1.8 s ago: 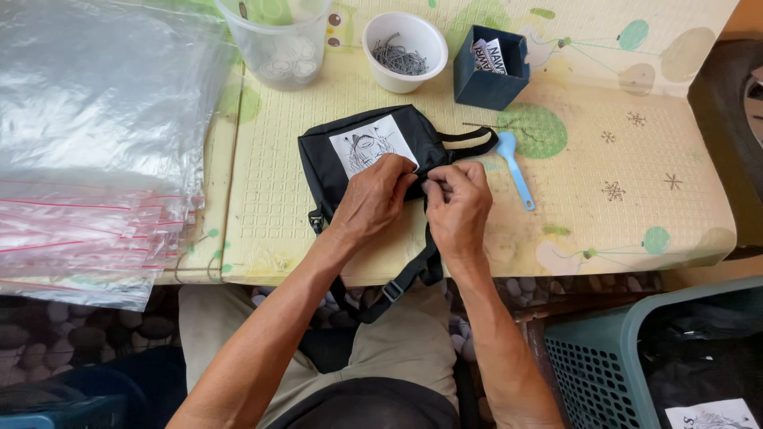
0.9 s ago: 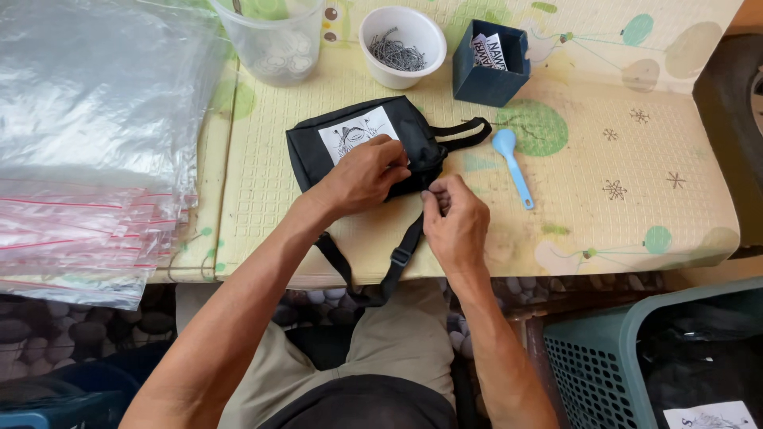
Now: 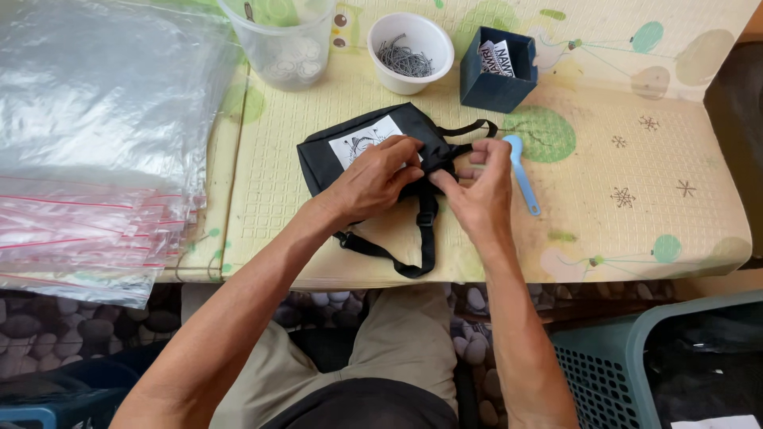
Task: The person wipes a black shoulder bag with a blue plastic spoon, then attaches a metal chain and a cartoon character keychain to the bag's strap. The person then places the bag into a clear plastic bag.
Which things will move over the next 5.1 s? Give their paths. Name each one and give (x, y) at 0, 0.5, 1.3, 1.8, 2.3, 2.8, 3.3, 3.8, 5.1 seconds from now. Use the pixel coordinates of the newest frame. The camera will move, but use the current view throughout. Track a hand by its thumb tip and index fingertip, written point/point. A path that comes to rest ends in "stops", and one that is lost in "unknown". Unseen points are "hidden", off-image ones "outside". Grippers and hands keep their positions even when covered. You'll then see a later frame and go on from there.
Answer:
left hand: (422, 170)/(417, 173) (421, 171)/(415, 172) (421, 185)/(416, 187) (420, 187)/(410, 185) (419, 199)/(415, 189) (389, 215)/(381, 205) (390, 202)/(381, 204) (396, 209)/(389, 201) (389, 208)/(380, 204)
right hand: (436, 172)/(479, 145) (432, 182)/(444, 166) (445, 181)/(458, 170) (437, 179)/(463, 156) (454, 168)/(470, 155) (457, 179)/(465, 157) (457, 173)/(459, 167) (451, 172)/(456, 175) (406, 202)/(413, 208)

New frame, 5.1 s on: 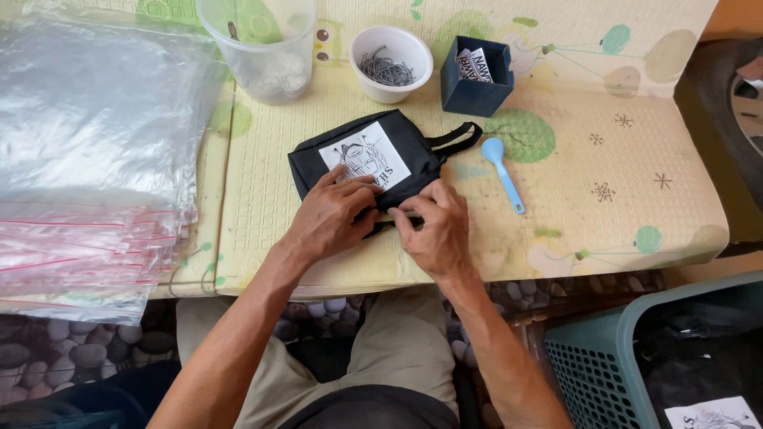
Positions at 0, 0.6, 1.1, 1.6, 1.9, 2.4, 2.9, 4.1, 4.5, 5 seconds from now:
black shoulder bag with white printed patch: (364, 164) (365, 165) (365, 165) (363, 169) (363, 168) (362, 168) (362, 167) (373, 197) (375, 198) (368, 197)
left hand: (378, 214)/(369, 210) (378, 214)/(372, 209) (376, 217)/(370, 216) (369, 222)/(362, 221) (389, 211)/(401, 201) (380, 213)/(384, 201) (383, 207)/(385, 201) (390, 222)/(395, 191) (391, 227)/(390, 189) (387, 228)/(384, 189)
right hand: (394, 208)/(401, 212) (390, 210)/(398, 214) (435, 190)/(442, 191) (447, 186)/(449, 179) (445, 187)/(446, 180) (425, 196)/(437, 192) (435, 195)/(443, 197) (397, 194)/(397, 157) (395, 193)/(399, 157) (408, 142)/(403, 122)

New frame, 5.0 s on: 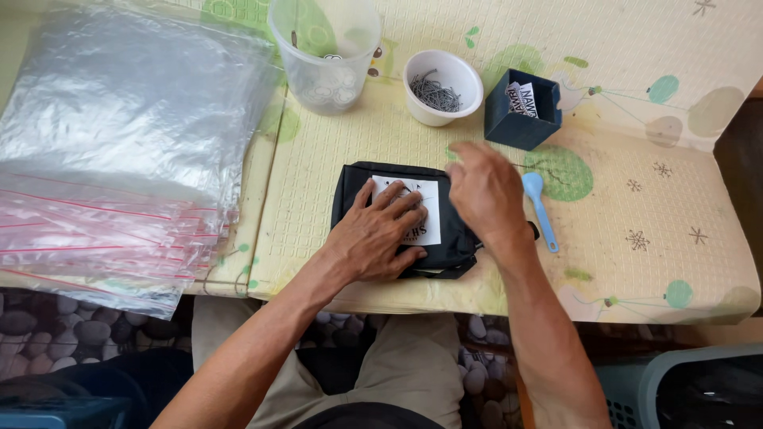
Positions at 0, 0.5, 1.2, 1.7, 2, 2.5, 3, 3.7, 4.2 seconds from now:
thin gray metal chain: hidden hidden (447, 78) (463, 77) (430, 140) (411, 154) stops
left hand: (423, 252)/(423, 212) (423, 250)/(424, 208) (424, 250)/(424, 208) (428, 222)/(422, 188) (421, 124)/(438, 94) (402, 145)/(411, 137) (404, 158)/(404, 143) (413, 163)/(406, 139) (411, 163)/(405, 138)
right hand: (452, 168)/(449, 148) (425, 101)/(434, 92) (445, 77)/(451, 60) (468, 63)/(463, 60) (422, 127)/(435, 113) (411, 146)/(422, 133) (418, 143)/(429, 133) (417, 140)/(432, 132) (428, 130)/(423, 131)

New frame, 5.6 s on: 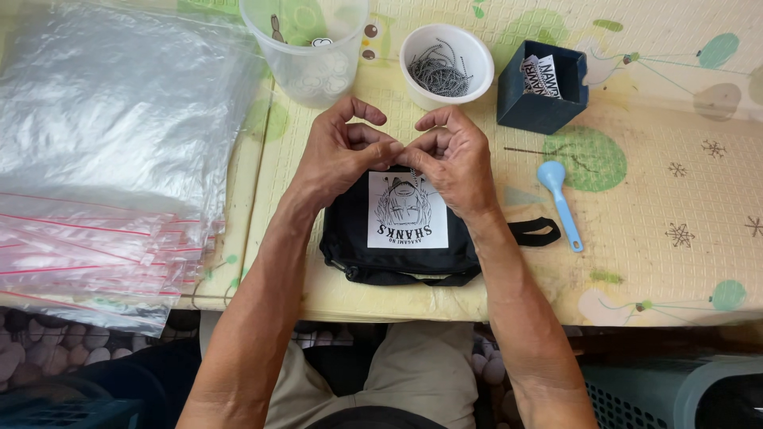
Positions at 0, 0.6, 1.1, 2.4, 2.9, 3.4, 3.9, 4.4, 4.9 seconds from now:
thin gray metal chain: (399, 155) (397, 140) (395, 138) (506, 279) (497, 269) (487, 271) (482, 272) stops
left hand: (399, 147)/(383, 124) (391, 134)/(374, 121) (392, 132)/(374, 123) (462, 275)/(467, 254) (474, 273)/(487, 270) (469, 271)/(486, 264) (470, 270)/(477, 271) stops
right hand: (391, 153)/(415, 127) (396, 143)/(398, 135) (403, 136)/(397, 141) (512, 278)/(507, 282) (505, 269)/(506, 273) (494, 270)/(494, 272) (487, 272)/(490, 272) (484, 273)/(488, 272) (482, 278)/(479, 275)

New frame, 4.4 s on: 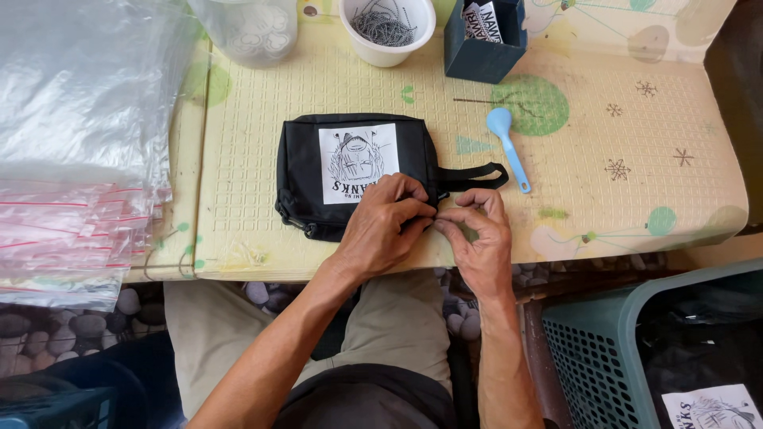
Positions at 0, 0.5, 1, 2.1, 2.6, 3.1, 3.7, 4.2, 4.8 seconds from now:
black shoulder bag with white printed patch: (359, 174) (359, 175) (359, 176) (359, 175) (359, 175) (359, 174) (344, 158) stops
thin gray metal chain: (434, 218) (433, 218) (438, 219) (432, 210) (423, 202) (420, 200) (408, 169) (409, 173) (403, 173)
left hand: (427, 217)/(430, 217) (424, 214)/(424, 213) (426, 208)/(422, 211) (421, 199)/(414, 204) (419, 196)/(413, 202) (415, 194)/(410, 201) (399, 161)/(394, 169) (404, 171)/(397, 158) (398, 168)/(392, 161)
right hand: (437, 217)/(441, 216) (435, 220)/(431, 217) (440, 219)/(436, 216) (426, 205)/(426, 204) (427, 203)/(424, 201) (426, 202)/(424, 202) (414, 169)/(412, 173) (416, 170)/(412, 174) (409, 173)/(409, 175)

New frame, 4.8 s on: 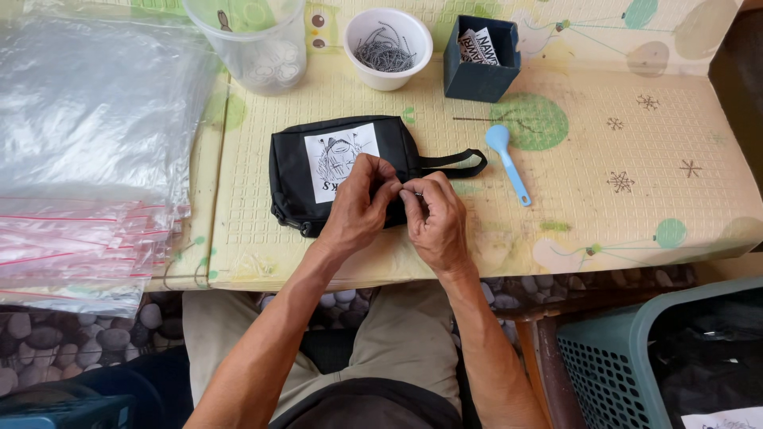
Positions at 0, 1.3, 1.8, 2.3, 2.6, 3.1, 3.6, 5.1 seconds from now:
cartoon skull-and-crossbones keychain: hidden hidden hidden (266, 22) (252, 12) (299, 49) (353, 173) (393, 179)
left hand: (396, 183)/(390, 176) (238, 28)/(256, 9) (245, 35)/(255, 22) (246, 29)/(245, 25) (231, 15)/(235, 14) (288, 6)/(288, 29) (345, 159)/(330, 126) (399, 185)/(395, 189)

